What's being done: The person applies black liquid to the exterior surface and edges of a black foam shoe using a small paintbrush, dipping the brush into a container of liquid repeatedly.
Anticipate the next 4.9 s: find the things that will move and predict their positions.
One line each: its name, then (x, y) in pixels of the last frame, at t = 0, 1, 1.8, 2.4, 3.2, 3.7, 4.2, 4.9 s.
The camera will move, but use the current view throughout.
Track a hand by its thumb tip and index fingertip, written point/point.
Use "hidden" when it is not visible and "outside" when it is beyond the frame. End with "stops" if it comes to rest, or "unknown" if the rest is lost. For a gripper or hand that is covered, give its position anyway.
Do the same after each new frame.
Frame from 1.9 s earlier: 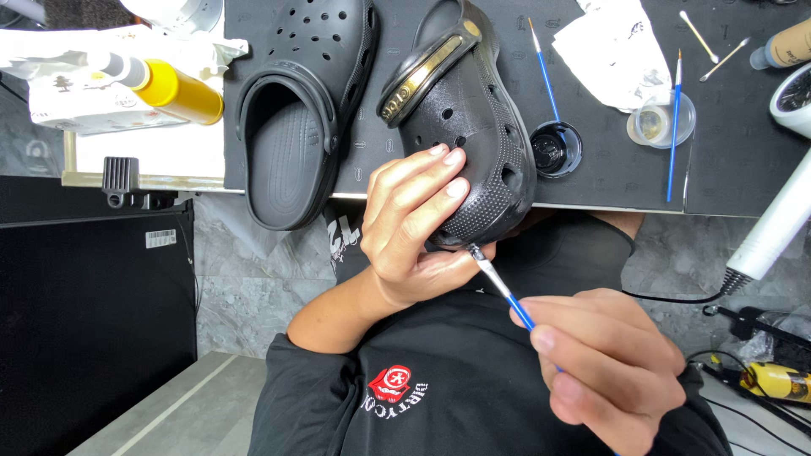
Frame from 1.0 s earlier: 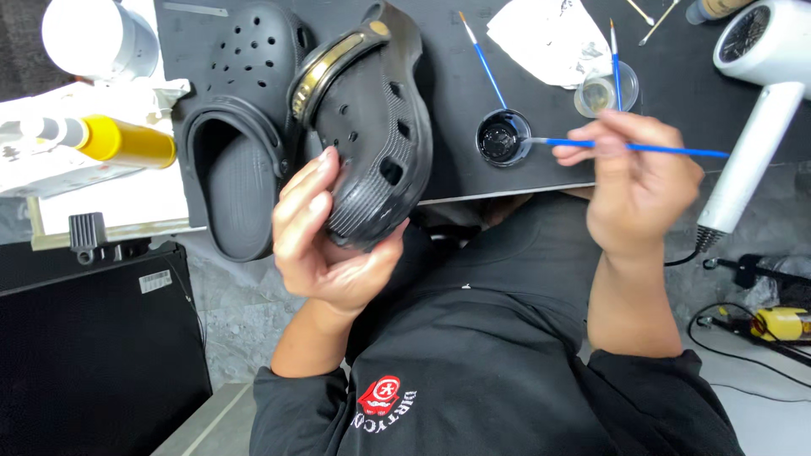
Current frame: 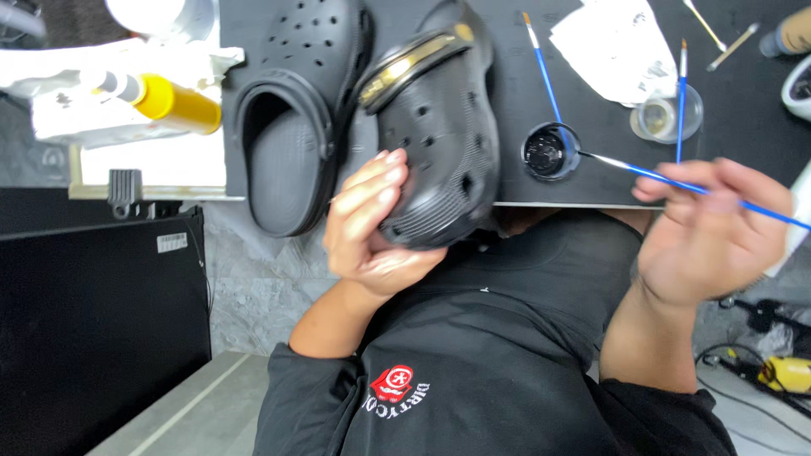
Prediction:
black clog with gold strap: (431, 127) (461, 142) (464, 142) (463, 140) (461, 137) (450, 147) (446, 149) (444, 159)
blue flat-tipped paintbrush: (697, 190) (586, 336) (554, 342) (607, 340) (543, 348) (645, 329) (609, 333) (538, 366)
left hand: (458, 231)/(394, 185) (511, 207)/(459, 175) (513, 225)/(457, 187) (506, 221)/(451, 192) (506, 221)/(445, 192) (484, 228)/(425, 211) (476, 233)/(420, 227) (488, 267)/(412, 255)
right hand: (717, 193)/(720, 175) (569, 356)/(616, 379) (554, 362)/(598, 392) (596, 377)/(658, 396) (549, 370)/(578, 392) (652, 338)/(676, 330) (593, 349)/(638, 369) (568, 381)/(601, 403)

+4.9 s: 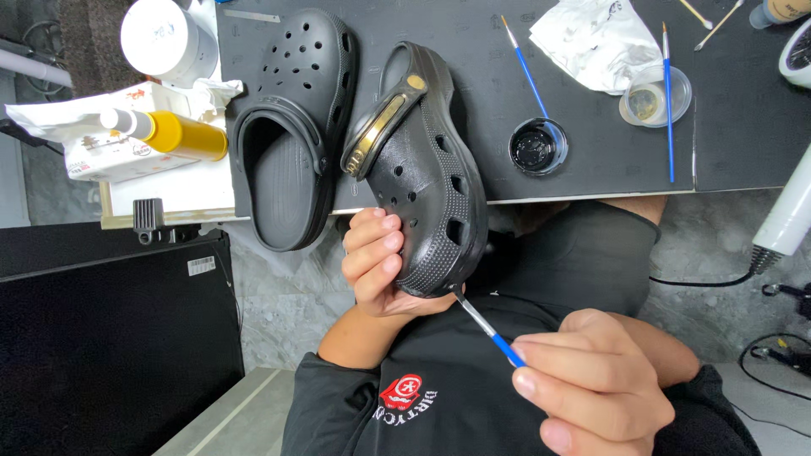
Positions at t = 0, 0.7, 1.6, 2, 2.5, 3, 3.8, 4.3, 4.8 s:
black clog with gold strap: (422, 171) (437, 161) (438, 151) (422, 138) (447, 116) (449, 117) (432, 309) (464, 292) (441, 280)
blue flat-tipped paintbrush: (520, 365) (542, 346) (549, 343) (659, 316) (604, 295) (554, 304) (703, 391) (571, 386) (506, 383)
left hand: (475, 271)/(394, 263) (496, 237)/(428, 234) (507, 215)/(436, 185) (478, 190)/(386, 190) (497, 181)/(413, 157) (500, 178)/(417, 160) (475, 342)/(409, 326) (498, 321)/(459, 306) (479, 303)/(434, 295)
right hand: (551, 379)/(579, 400) (542, 362)/(579, 395) (546, 375)/(586, 385) (675, 364)/(711, 344) (608, 318)/(635, 324) (533, 302)/(564, 322) outside/(747, 409) (569, 393)/(605, 417) (527, 408)/(535, 418)

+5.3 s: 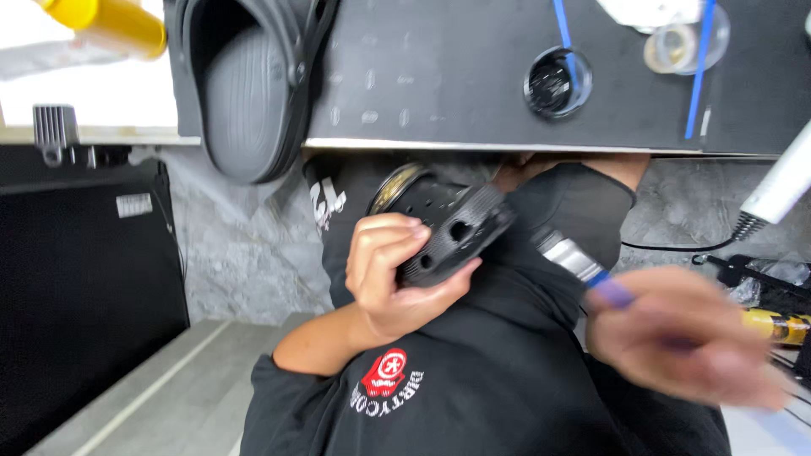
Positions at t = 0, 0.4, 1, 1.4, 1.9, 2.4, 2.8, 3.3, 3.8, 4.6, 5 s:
black clog with gold strap: (441, 222) (442, 216) (444, 216) (440, 221) (417, 254) (422, 268) (455, 288) (509, 234) (495, 149) (496, 109) (500, 113)
blue flat-tipped paintbrush: (646, 317) (647, 108) (643, 91) (668, 285) (563, 355) (533, 392) (592, 452) outside (708, 395) (648, 372) (659, 369)
left hand: (470, 253)/(422, 235) (455, 262)/(405, 229) (458, 268)/(410, 230) (471, 262)/(416, 234) (464, 278)/(403, 281) (467, 301)/(409, 299) (504, 336)/(432, 340) (559, 280)/(485, 316) (553, 216)/(472, 222) (559, 208)/(474, 184) (565, 202)/(476, 192)
right hand: (601, 294)/(636, 285) (635, 88)/(637, 72) (628, 75)/(627, 61) (738, 308)/(702, 266) (562, 387)/(607, 389) (557, 429)/(579, 452) (590, 428)/(599, 441) outside outside (651, 386)/(699, 415) (636, 339)/(692, 405)

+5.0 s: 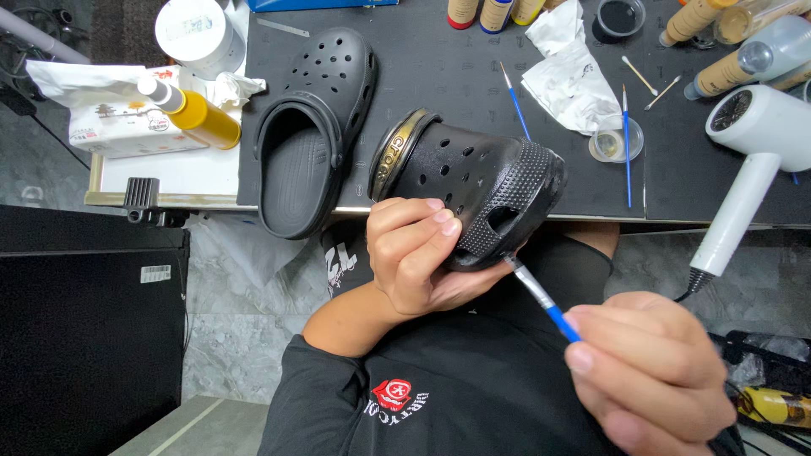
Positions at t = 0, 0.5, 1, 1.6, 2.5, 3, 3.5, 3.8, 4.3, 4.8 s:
black clog with gold strap: (469, 187) (471, 181) (466, 171) (459, 168) (457, 164) (454, 158) stops
blue flat-tipped paintbrush: (583, 347) (591, 340) (557, 336) (533, 326) (510, 328) (551, 331) (599, 309) (632, 299) (582, 320) (536, 327)
left hand: (519, 247)/(455, 230) (519, 229)/(457, 223) (518, 218)/(448, 210) (519, 211)/(446, 203) (514, 204)/(440, 194) (508, 192)/(432, 184) (504, 189)/(428, 181) (507, 193)/(431, 185) (508, 194)/(430, 184) (504, 186)/(426, 177)
right hand: (569, 331)/(603, 366) (583, 345)/(636, 390) (534, 325)/(574, 366) (530, 338)/(557, 387) (516, 376)/(525, 387) (540, 321)/(594, 353) (597, 303)/(633, 305) (649, 300)/(663, 274) (546, 300)/(597, 325) (530, 325)/(559, 354)

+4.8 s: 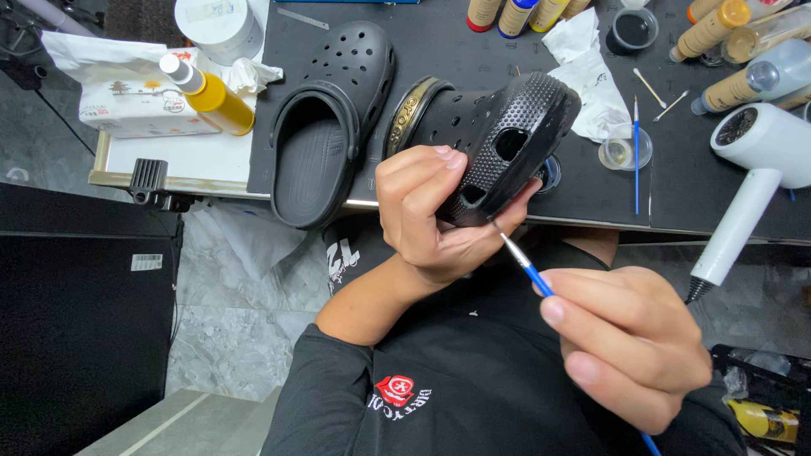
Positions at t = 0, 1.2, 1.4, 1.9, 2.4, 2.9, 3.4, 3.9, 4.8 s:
black clog with gold strap: (484, 142) (408, 135) (407, 158) (405, 195) (414, 191) (483, 139) (495, 78) (489, 80) (493, 73)
blue flat-tipped paintbrush: (564, 319) (693, 251) (678, 262) (638, 190) (578, 169) (594, 172) (689, 276) (589, 238) (591, 252)
left hand: (532, 179)/(461, 163) (411, 192)/(345, 141) (401, 223)/(349, 163) (385, 222)/(348, 207) (405, 197)/(364, 188) (486, 186)/(434, 135) (495, 131)/(459, 78) (511, 128)/(457, 81) (512, 125)/(462, 76)
right hand: (556, 318)/(590, 346) (704, 295)/(719, 256) (700, 296)/(699, 260) (628, 177)/(619, 171) (564, 160)/(563, 150) (583, 159)/(574, 156) (714, 317)/(731, 272) (561, 237)/(585, 236) (570, 253)/(595, 250)

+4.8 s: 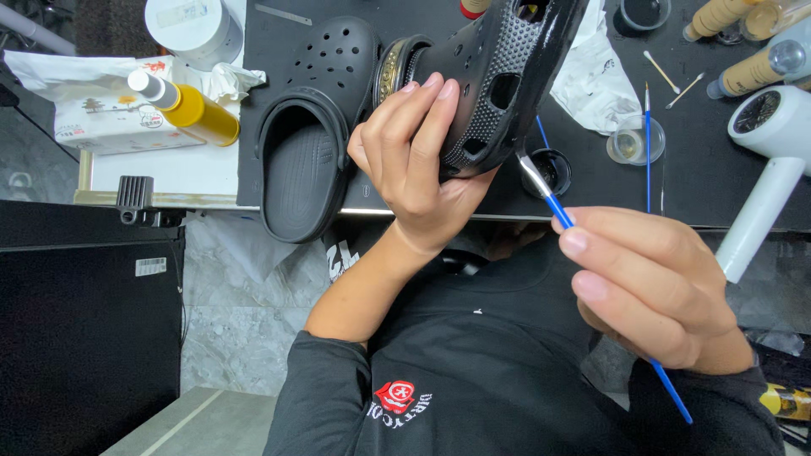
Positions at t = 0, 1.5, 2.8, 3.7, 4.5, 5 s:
blue flat-tipped paintbrush: (596, 269) (725, 229) (594, 268) (577, 284) (566, 275) (648, 252)
left hand: (505, 130)/(447, 85) (495, 143)/(446, 104) (503, 131)/(453, 90) stops
right hand: (573, 268)/(600, 269) (667, 188)/(698, 209) (556, 264)/(566, 261) (551, 278)/(552, 269) (554, 281)/(547, 274) (646, 234)/(666, 242)

